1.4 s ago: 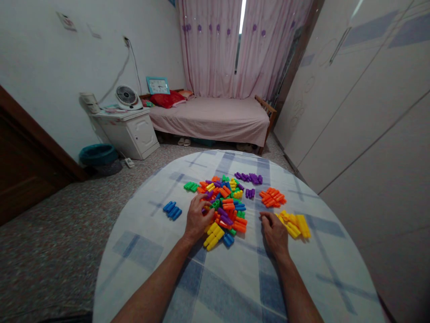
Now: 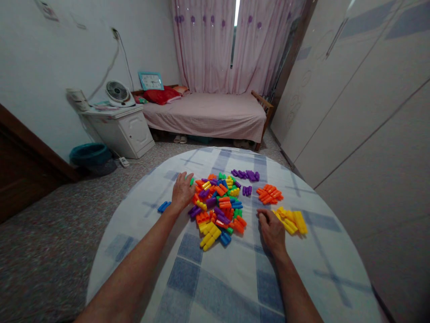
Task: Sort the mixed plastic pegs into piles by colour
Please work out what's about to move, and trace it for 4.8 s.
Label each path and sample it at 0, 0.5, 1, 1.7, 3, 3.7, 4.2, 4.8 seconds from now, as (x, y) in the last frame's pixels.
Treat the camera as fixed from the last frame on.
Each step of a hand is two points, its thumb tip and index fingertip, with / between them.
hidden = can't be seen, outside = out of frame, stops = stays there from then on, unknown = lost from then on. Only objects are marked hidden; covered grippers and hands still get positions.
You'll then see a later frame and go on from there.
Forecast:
purple plastic peg block: (247, 191) (247, 191) (247, 191) (245, 189) (237, 167) stops
green plastic peg block: hidden hidden hidden (235, 183) (235, 180) (215, 198) (199, 199) (199, 198)
purple plastic peg block: hidden hidden hidden hidden hidden hidden (243, 188) (247, 172)
left hand: (193, 185)/(194, 176) (203, 205)/(204, 197) (200, 200)/(202, 195) (201, 200)/(203, 196) (201, 201)/(204, 196) (204, 204)/(204, 193) (199, 200)/(201, 198) (198, 198)/(201, 194)
right hand: (262, 214)/(257, 212) (261, 214)/(257, 212) (261, 215)/(257, 212) (247, 195)/(244, 185) (238, 180)/(239, 180) (223, 200)/(219, 197) (241, 186)/(240, 184) (249, 171)/(248, 167)

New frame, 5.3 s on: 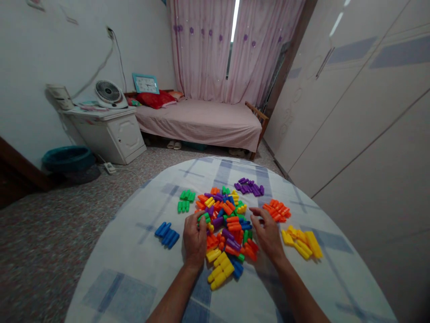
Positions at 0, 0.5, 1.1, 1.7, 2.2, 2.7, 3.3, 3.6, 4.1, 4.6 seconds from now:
green plastic peg block: (204, 218) (199, 218) (178, 199) (177, 197) (177, 196) (177, 196) hidden hidden hidden hidden
green plastic peg block: (226, 191) (226, 191) (226, 191) (226, 191) (226, 191) (224, 184) (178, 188) hidden hidden hidden
left hand: (203, 218)/(204, 211) (201, 219)/(202, 211) (180, 199)/(179, 194) (191, 202)/(197, 194) (219, 188)/(218, 185) (221, 184)/(222, 179) (178, 184)/(180, 184) (197, 183)/(198, 180) (217, 189)/(212, 186) (214, 187)/(212, 183)
right hand: (253, 215)/(248, 210) (264, 234)/(259, 227) (259, 236)/(254, 229) (256, 236)/(250, 231) stops

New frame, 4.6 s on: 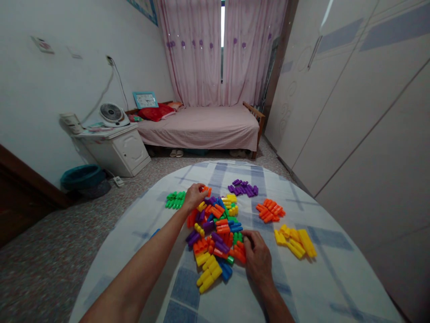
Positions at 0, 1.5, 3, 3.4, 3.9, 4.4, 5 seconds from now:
blue plastic peg block: (220, 203) (217, 197) (152, 241) (157, 236) stops
green plastic peg block: (238, 238) (238, 238) (247, 229) (244, 232) (226, 242) (172, 198) hidden
left hand: (206, 192)/(205, 187) (216, 200)/(216, 194) (148, 243)/(149, 236) (149, 245)/(150, 233) (226, 247)/(226, 240) (171, 201)/(172, 197) (188, 221)/(189, 214)
right hand: (246, 237)/(241, 235) (246, 237)/(241, 235) (244, 235)/(247, 223) (242, 238)/(243, 226) (227, 251)/(227, 235) (251, 234)/(250, 222) (251, 235)/(249, 224)

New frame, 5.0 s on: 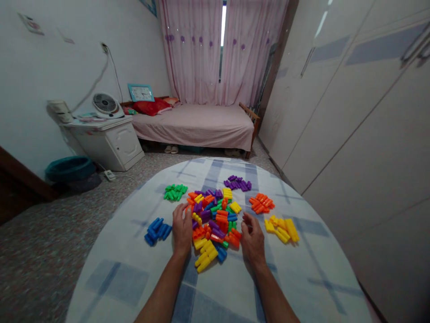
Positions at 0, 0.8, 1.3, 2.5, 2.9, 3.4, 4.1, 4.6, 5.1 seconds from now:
yellow plastic peg block: (235, 207) (235, 207) (236, 204) hidden hidden (264, 238) (264, 238) hidden hidden
yellow plastic peg block: (228, 192) (228, 192) (228, 192) (228, 192) (227, 194) (244, 196) (281, 236) hidden hidden
right hand: (244, 223)/(243, 214) (240, 213)/(238, 204) (236, 209)/(234, 199) (254, 221)/(251, 212) (228, 199)/(222, 189) (243, 201)/(244, 190) (276, 241)/(282, 232) (226, 192)/(231, 189) (229, 191)/(233, 187)

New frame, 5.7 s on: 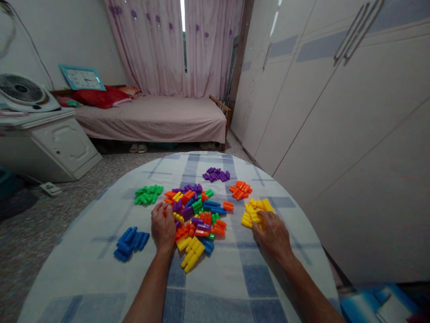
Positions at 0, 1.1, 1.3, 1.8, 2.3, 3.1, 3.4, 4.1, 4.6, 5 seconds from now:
blue plastic peg block: (216, 208) (215, 208) (216, 209) (204, 213) (122, 240) (125, 241) (125, 241) hidden hidden hidden
blue plastic peg block: hidden hidden hidden hidden (213, 231) (213, 231) (208, 229) (112, 244) (112, 249) hidden
left hand: (169, 206)/(170, 203) (169, 206)/(171, 203) (171, 207)/(172, 202) (202, 212)/(201, 205) (115, 236)/(115, 230) (216, 238)/(210, 224) (209, 228)/(209, 226) (97, 243)/(108, 235) (166, 221)/(169, 212) (161, 218)/(166, 211)
right hand: (256, 222)/(257, 215) (214, 212)/(214, 203) (218, 212)/(215, 207) (212, 215)/(209, 209) (225, 210)/(221, 206) (226, 209)/(220, 207) (226, 210)/(220, 208) (225, 210)/(220, 208) (230, 203)/(225, 200) (221, 239)/(219, 229)

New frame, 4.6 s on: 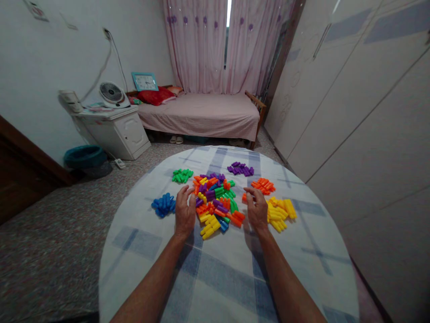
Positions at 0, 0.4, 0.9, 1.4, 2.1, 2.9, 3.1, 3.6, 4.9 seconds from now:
orange plastic peg block: (247, 197) (247, 197) (247, 197) (247, 197) (250, 187) (253, 178) hidden hidden hidden
orange plastic peg block: (237, 219) (237, 217) (256, 186) (255, 181) hidden hidden hidden hidden hidden
orange plastic peg block: (227, 186) (227, 186) (227, 186) (227, 186) (227, 186) (227, 186) (227, 186) (248, 172) (250, 177)
right hand: (248, 193)/(244, 190) (235, 222)/(234, 214) (254, 188)/(255, 181) (252, 179)/(254, 179) (251, 190)/(249, 187) (252, 177)/(251, 175) (232, 185)/(233, 180) (249, 174)/(249, 170) (218, 181)/(217, 176)

